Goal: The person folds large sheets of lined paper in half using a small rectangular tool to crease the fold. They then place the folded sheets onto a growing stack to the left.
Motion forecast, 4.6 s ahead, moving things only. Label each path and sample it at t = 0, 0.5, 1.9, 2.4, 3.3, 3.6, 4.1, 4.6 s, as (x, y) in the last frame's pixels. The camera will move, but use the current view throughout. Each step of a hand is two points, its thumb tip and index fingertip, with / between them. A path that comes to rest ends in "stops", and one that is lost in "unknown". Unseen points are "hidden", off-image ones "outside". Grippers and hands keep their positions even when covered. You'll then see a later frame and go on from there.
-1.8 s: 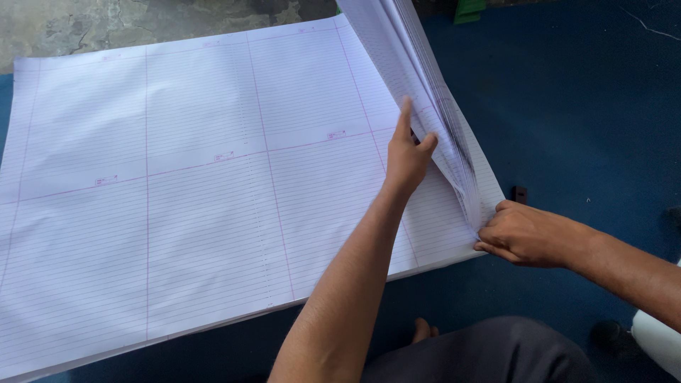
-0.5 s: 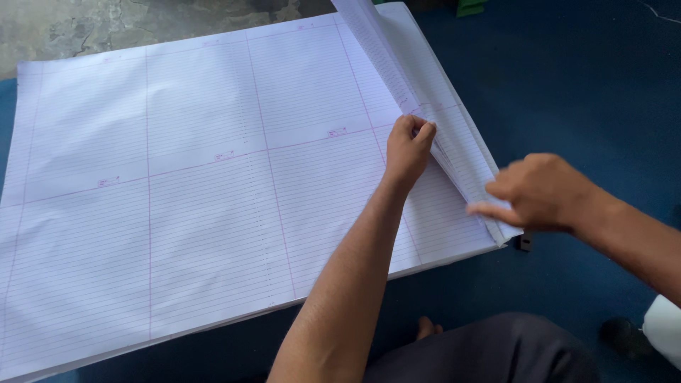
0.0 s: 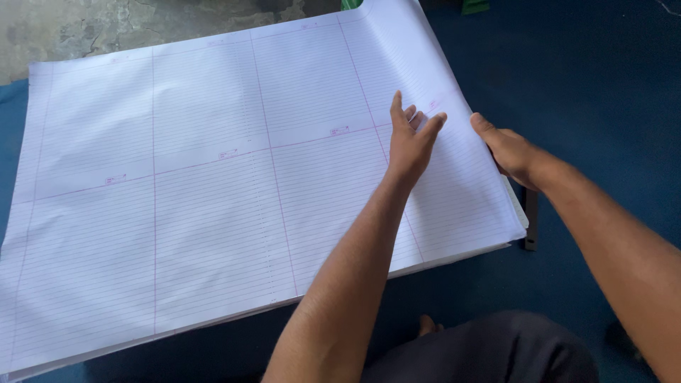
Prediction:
bunch of large lined paper sheets: (264, 151) (268, 154) (265, 157) (260, 163) (237, 167) (189, 177) (131, 193) (106, 197)
left hand: (442, 116)/(403, 96) (484, 280)/(481, 184) (458, 190)/(432, 175) (358, 115)/(359, 128) (179, 174)/(177, 175) (113, 194)/(109, 192) (32, 210)/(26, 211) outside
right hand: (474, 119)/(463, 147) (489, 123)/(473, 139) (464, 138)/(472, 146) (365, 162)/(376, 156) (266, 170)/(293, 120) (235, 181)/(264, 128) (188, 192)/(221, 135) (166, 199)/(199, 140)

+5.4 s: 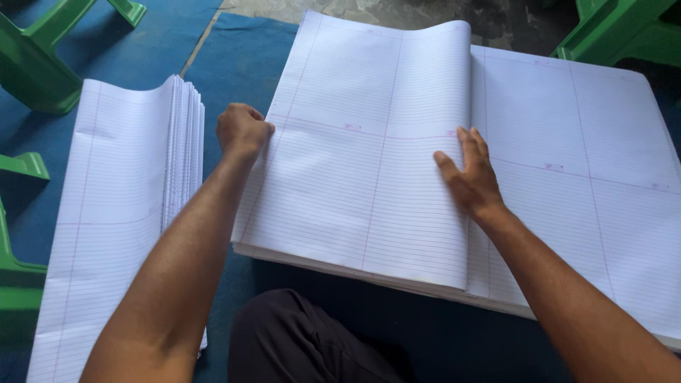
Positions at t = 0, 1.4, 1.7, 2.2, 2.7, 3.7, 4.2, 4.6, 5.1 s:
bunch of large lined paper sheets: (364, 147) (368, 147) (371, 146) (379, 148) (388, 146) (386, 145) (385, 144) (380, 144) (384, 139)
dark brown rectangular creasing tool: outside outside outside outside outside outside outside (494, 189) (503, 191)
left hand: (271, 128)/(264, 126) (327, 155)/(295, 137) (323, 147)/(350, 124) (369, 177)/(354, 129) (375, 177)/(359, 131) (376, 175)/(360, 122) (371, 173)/(396, 131) (375, 174)/(399, 138) (392, 188)/(397, 132)
right hand: (437, 156)/(464, 129) (434, 165)/(444, 140) (468, 160)/(475, 138) (642, 195)/(654, 187) outside outside (680, 200)/(680, 174) (483, 208)/(461, 189) (491, 207)/(471, 199)

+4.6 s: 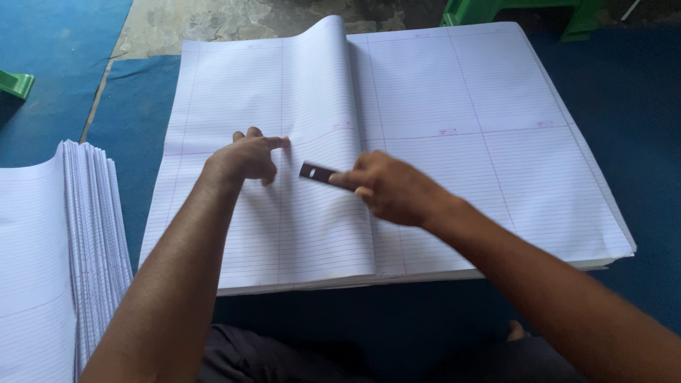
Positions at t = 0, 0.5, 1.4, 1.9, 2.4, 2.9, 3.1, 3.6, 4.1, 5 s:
bunch of large lined paper sheets: (266, 155) (269, 150) (268, 137) (267, 135) (265, 143) (264, 153) stops
dark brown rectangular creasing tool: (338, 179) (364, 173) (343, 46) (335, 26) (338, 61) (350, 143) (351, 187) (358, 267) (382, 244) (484, 130)
left hand: (268, 186)/(287, 144) (287, 194)/(283, 138) (283, 185)/(280, 127) (282, 180)/(278, 124) (284, 187)/(279, 131) (287, 195)/(280, 137) stops
right hand: (354, 194)/(333, 182) (377, 188)/(359, 185) (351, 60)/(352, 61) (347, 40)/(344, 35) (362, 75)/(350, 64) (373, 152)/(359, 144) (367, 186)/(363, 188) (385, 260)/(369, 255) (411, 243)/(393, 235) (461, 148)/(470, 138)

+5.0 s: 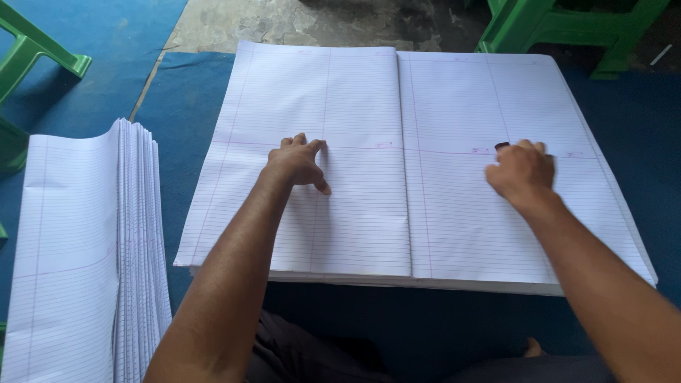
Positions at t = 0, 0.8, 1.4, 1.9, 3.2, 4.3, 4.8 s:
bunch of large lined paper sheets: (309, 154) (309, 155) (352, 157) (393, 161) (360, 158) (341, 157) (340, 156)
dark brown rectangular creasing tool: (521, 154) (517, 176) stops
left hand: (329, 195)/(323, 142) (330, 192)/(317, 146) (261, 164)/(256, 164) (293, 158)/(290, 153) (296, 158)/(296, 154) stops
right hand: (494, 170)/(502, 162) (389, 151)/(393, 159) (439, 148)/(438, 152) (471, 144)/(478, 149) (389, 157)/(409, 129) (348, 166)/(370, 131) (346, 169)/(369, 133)

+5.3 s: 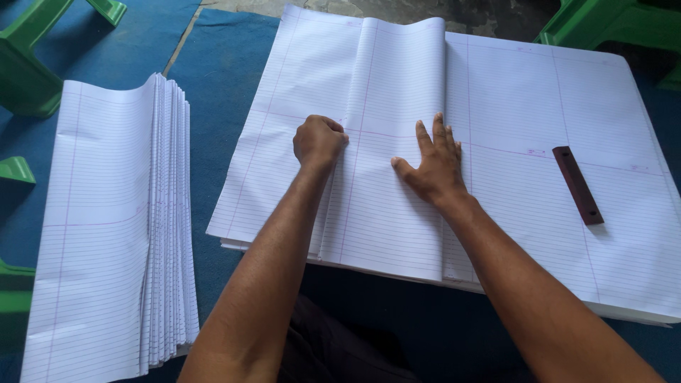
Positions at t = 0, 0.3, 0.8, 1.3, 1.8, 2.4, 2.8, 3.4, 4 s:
bunch of large lined paper sheets: (390, 145) (390, 145) (392, 146) (393, 146) (399, 147) (398, 147) (398, 143) (398, 140) (397, 132)
dark brown rectangular creasing tool: (578, 185) (578, 185) (578, 185) (569, 179) (540, 162) (437, 178) (441, 169) (441, 103) (437, 51)
left hand: (345, 138)/(340, 134) (337, 134)/(340, 126) (352, 138)/(354, 134) (372, 164)/(377, 115) (374, 173)/(388, 127) (376, 173)/(387, 125) (375, 173)/(386, 123) (377, 170)/(387, 120) (375, 163)/(384, 114)
right hand: (394, 162)/(422, 123) (391, 162)/(418, 123) (432, 137)/(447, 116) (546, 183)/(567, 158) (537, 180)/(541, 150) (457, 186)/(425, 180) (456, 179)/(431, 174) (445, 117)/(436, 112) (437, 55)/(445, 57)

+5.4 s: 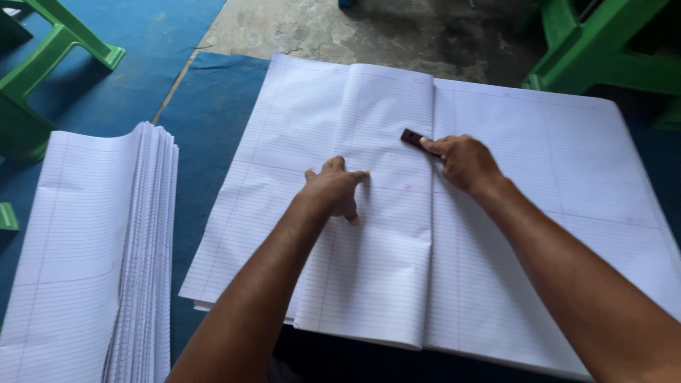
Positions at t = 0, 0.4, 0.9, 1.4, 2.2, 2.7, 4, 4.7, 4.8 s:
bunch of large lined paper sheets: (381, 196) (380, 200) (377, 203) (380, 207) (379, 209) (383, 209) (392, 216) (408, 215) (419, 214)
dark brown rectangular creasing tool: (428, 146) (425, 205) (417, 274) (414, 354) (489, 323) outside outside hidden hidden
left hand: (357, 226)/(369, 173) (355, 230)/(366, 180) (356, 233)/(366, 181) (354, 236)/(367, 184) (352, 235)/(366, 194) (358, 225)/(377, 200) (451, 260)/(424, 218) (439, 188)/(437, 188) (445, 171)/(440, 164)
right hand: (437, 160)/(419, 141) (441, 216)/(415, 201) (438, 284)/(410, 269) (439, 361)/(409, 346) (516, 337)/(483, 319) outside outside (562, 249)/(566, 233) (526, 236)/(528, 227)

